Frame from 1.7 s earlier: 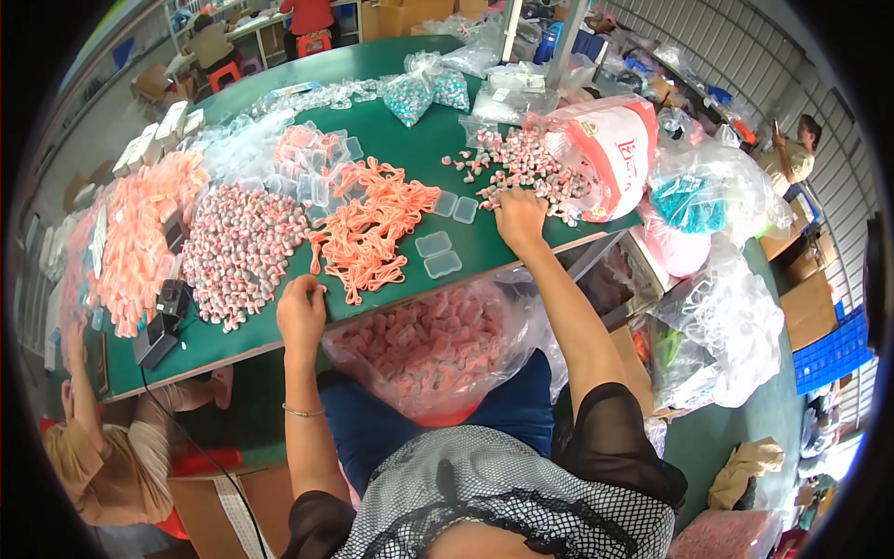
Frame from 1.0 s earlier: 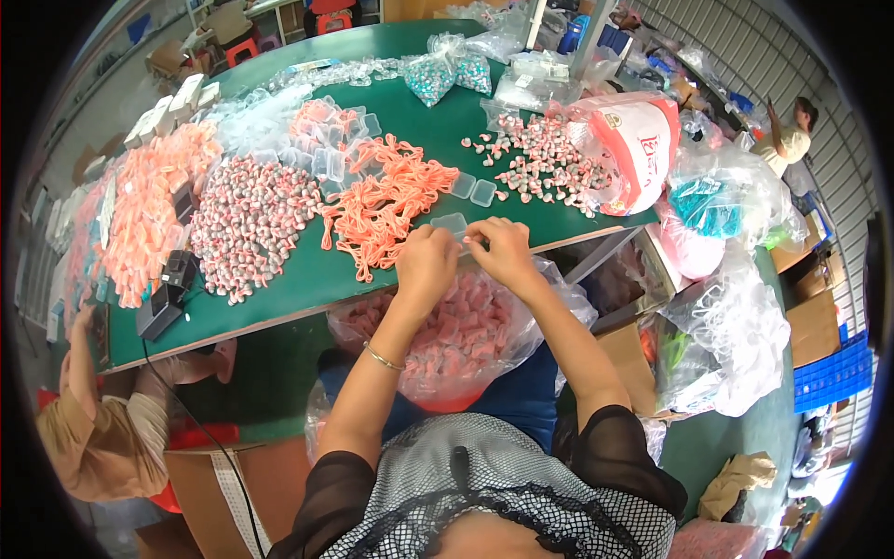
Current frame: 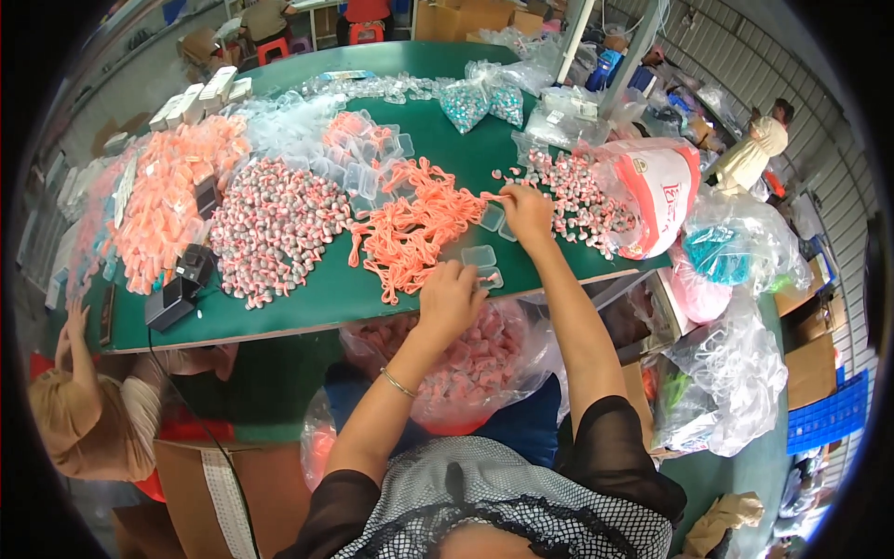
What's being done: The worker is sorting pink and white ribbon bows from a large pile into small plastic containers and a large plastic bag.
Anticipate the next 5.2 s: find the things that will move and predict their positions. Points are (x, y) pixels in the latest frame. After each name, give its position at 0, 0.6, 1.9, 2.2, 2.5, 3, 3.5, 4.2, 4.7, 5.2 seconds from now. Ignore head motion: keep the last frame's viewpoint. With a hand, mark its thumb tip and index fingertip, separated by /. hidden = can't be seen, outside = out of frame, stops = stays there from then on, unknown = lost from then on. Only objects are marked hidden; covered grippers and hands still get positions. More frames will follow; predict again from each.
small coiled orange cord: (493, 197) (481, 271) stops
left hand: (482, 293)/(474, 276) (482, 291)/(468, 258) (486, 290)/(478, 261) (474, 295)/(471, 271) (475, 292)/(469, 272) (482, 292)/(468, 255) (468, 281)/(463, 270) (464, 283)/(463, 259) (471, 309)/(467, 270) (468, 282)/(462, 264)
right hand: (504, 197)/(503, 191) (497, 266)/(494, 257) (498, 272)/(496, 263) (489, 287)/(487, 270) (488, 256)/(484, 240) (492, 258)/(495, 250) (495, 278)/(498, 271) (492, 282)/(497, 278) stops

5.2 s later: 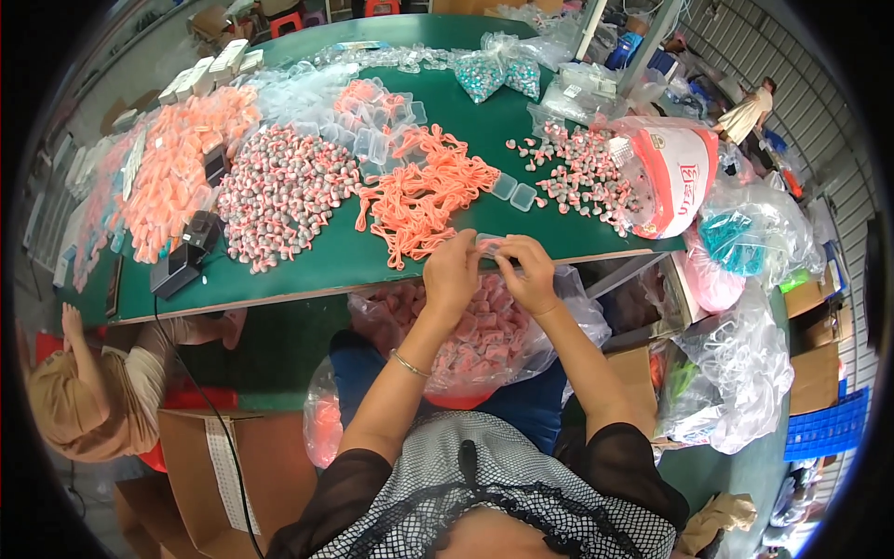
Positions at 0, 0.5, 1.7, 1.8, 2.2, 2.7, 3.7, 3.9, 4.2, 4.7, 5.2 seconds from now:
small clear hinged plastic case: (489, 246) (488, 245) (491, 292) (480, 311) hidden hidden hidden hidden hidden hidden hidden
small clear hinged plastic case: (514, 191) (514, 191) (509, 192) (513, 191) (499, 220) stops
small coiled orange cord: hidden hidden hidden hidden hidden hidden hidden hidden hidden (487, 182) (512, 205)
pink and grey earplug: hidden hidden hidden hidden hidden hidden (524, 218) (503, 232) stops
left hand: (478, 252)/(473, 233) (479, 245)/(472, 233) (484, 302)/(476, 293) (476, 319)/(467, 312) (451, 340)/(452, 337) (376, 219)/(373, 216) (481, 234)/(477, 227) (491, 234)/(487, 228) (491, 239)/(485, 230) (498, 248)/(488, 227) (495, 248)/(487, 227)
right hand: (501, 258)/(505, 252) (500, 256)/(504, 252) (508, 206)/(513, 189) (514, 204)/(521, 186) (487, 236)/(513, 218) (504, 234)/(512, 218) (528, 216)/(526, 213) (507, 232)/(508, 228) (503, 235)/(504, 231) (487, 188)/(490, 185) (521, 211)/(520, 207)

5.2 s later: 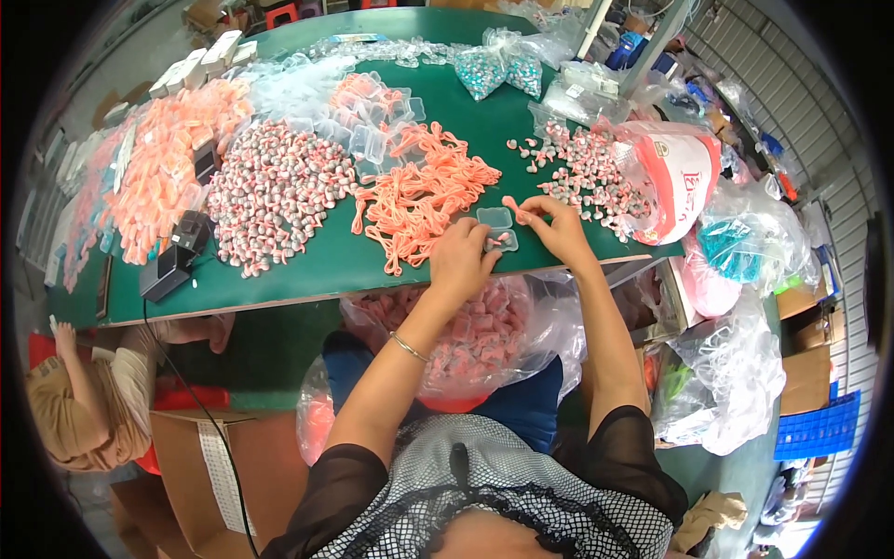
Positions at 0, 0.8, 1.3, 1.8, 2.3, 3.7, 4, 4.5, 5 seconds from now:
small clear hinged plastic case: (497, 229) (498, 228) (499, 232) (499, 228) (499, 231) (497, 239) (498, 238) (499, 239) (501, 251)
small coiled orange cord: (514, 208) (499, 238) (498, 242) (499, 238) (500, 239) (497, 240) (498, 240) (498, 240) hidden
right hand: (523, 215)/(522, 210) (511, 237)/(508, 231) (513, 240)/(509, 233) (516, 244)/(510, 230) (515, 220)/(509, 205) (511, 249)/(514, 240) (511, 249)/(514, 240) (511, 250)/(514, 241) (505, 253)/(506, 238)

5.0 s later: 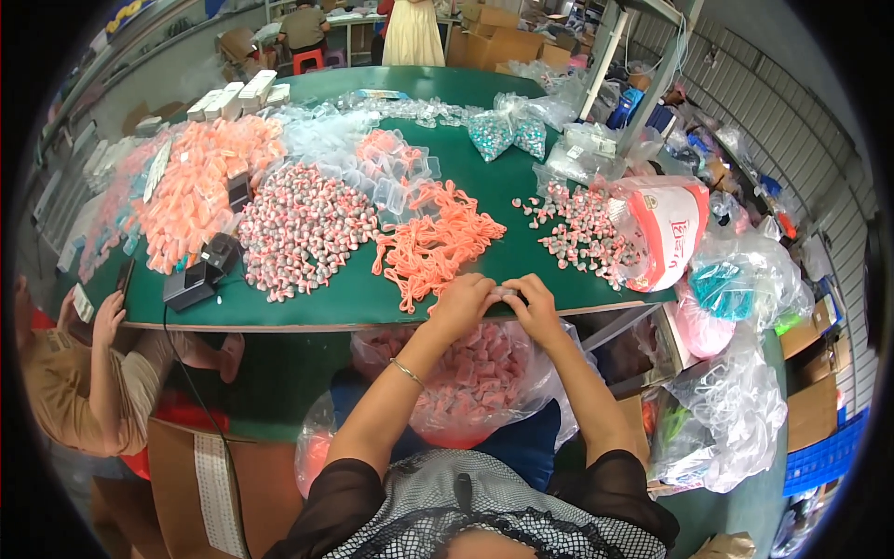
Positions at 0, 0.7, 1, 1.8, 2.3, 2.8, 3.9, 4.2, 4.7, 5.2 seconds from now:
small clear hinged plastic case: (503, 293) (467, 370) hidden hidden hidden hidden hidden hidden hidden hidden
small clear hinged plastic case: hidden hidden hidden (507, 269) (498, 274) (498, 274) (484, 276) (492, 289) (493, 281) (494, 279)
small coiled orange cord: hidden hidden hidden hidden hidden hidden hidden (459, 250) (501, 259) (493, 286)
pink and grey earplug: hidden hidden hidden hidden hidden (535, 245) (494, 291) (494, 292) (500, 289) hidden
left hand: (495, 298)/(492, 289) (470, 383)/(471, 372) (450, 405)/(454, 395) (366, 250)/(367, 236) (376, 240)/(377, 228) (368, 226)/(372, 218) (492, 300)/(487, 284) (491, 303)/(487, 285) (489, 303)/(483, 277) (488, 302)/(484, 263)
right hand: (507, 296)/(508, 282) (474, 225)/(471, 219) (412, 216)/(404, 198) (515, 275)/(521, 267) (539, 253)/(539, 250) (538, 244)/(536, 240) (484, 258)/(481, 250) (469, 258)/(464, 249) (513, 261)/(511, 255) (503, 283)/(499, 275)

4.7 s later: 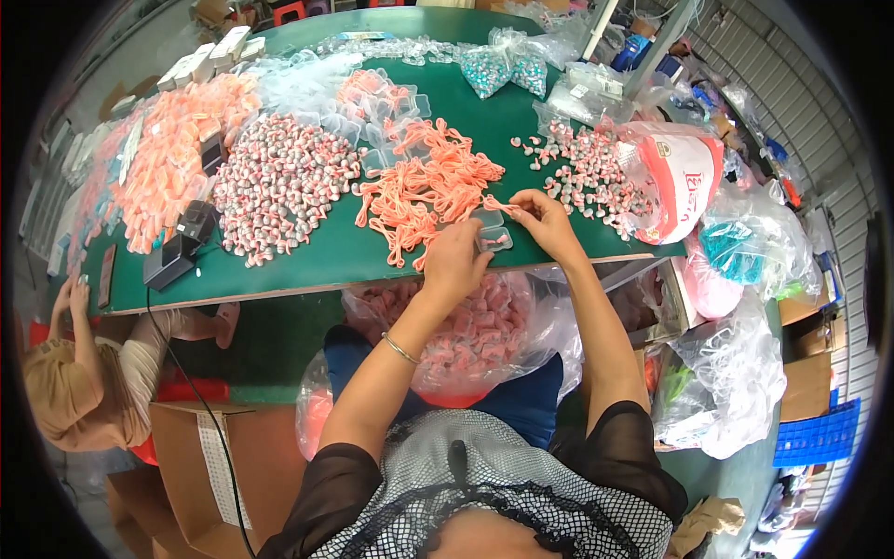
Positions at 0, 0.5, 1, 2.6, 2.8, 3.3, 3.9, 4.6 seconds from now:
small clear hinged plastic case: (492, 231) (493, 229) (496, 231) (492, 240) (492, 239) (465, 228) (462, 222) (467, 234)
small coiled orange cord: (500, 207) (492, 237) (496, 240) (494, 240) (493, 240) hidden hidden hidden
left hand: (487, 256)/(481, 228) (487, 254)/(482, 212) (488, 256)/(484, 229) (486, 251)/(485, 211) (475, 229)/(477, 212) (450, 224)/(448, 222) (448, 214)/(446, 211) (458, 231)/(456, 227)
right hand: (514, 209)/(511, 203) (503, 234)/(499, 225) (507, 237)/(504, 232) (510, 248)/(511, 241) (510, 247)/(511, 239) (489, 243)/(491, 236) (485, 239)/(487, 234) (490, 246)/(492, 240)

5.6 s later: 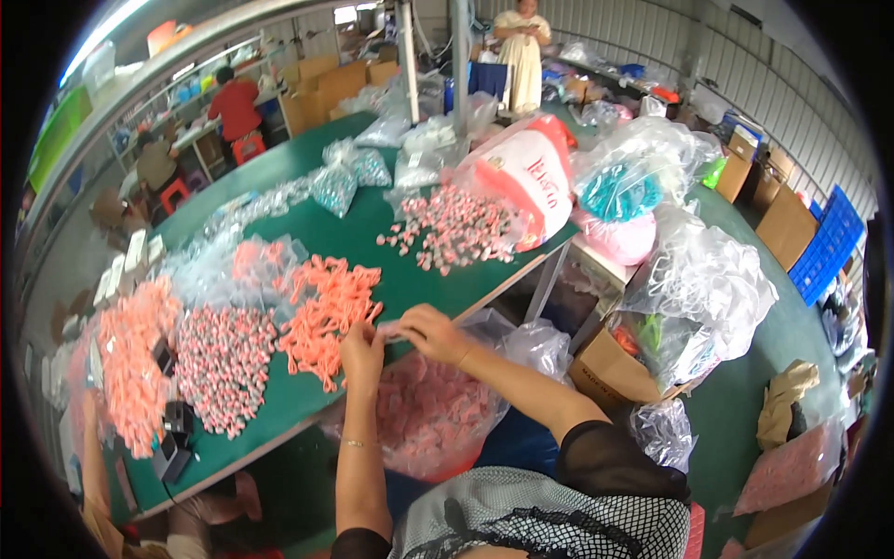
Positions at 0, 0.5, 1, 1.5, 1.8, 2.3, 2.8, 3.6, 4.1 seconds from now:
small clear hinged plastic case: (390, 331) (383, 340) (390, 335) (393, 334) (393, 334) (391, 333) (394, 333) (400, 341) (401, 358)
left hand: (380, 333)/(373, 335) (374, 346)/(369, 346) (381, 338)/(373, 339) (388, 340)/(379, 343) (389, 337)/(382, 345) (387, 340)/(376, 345) (391, 342)/(385, 322) (397, 353)/(386, 338) (399, 368)/(391, 358)
right hand: (403, 332)/(402, 329) (399, 345)/(396, 339) (404, 337)/(402, 332) (409, 336)/(406, 330) (409, 336)/(408, 330) (407, 335)/(402, 330) (407, 336)/(399, 330) (410, 345)/(401, 333) (410, 360)/(402, 347)

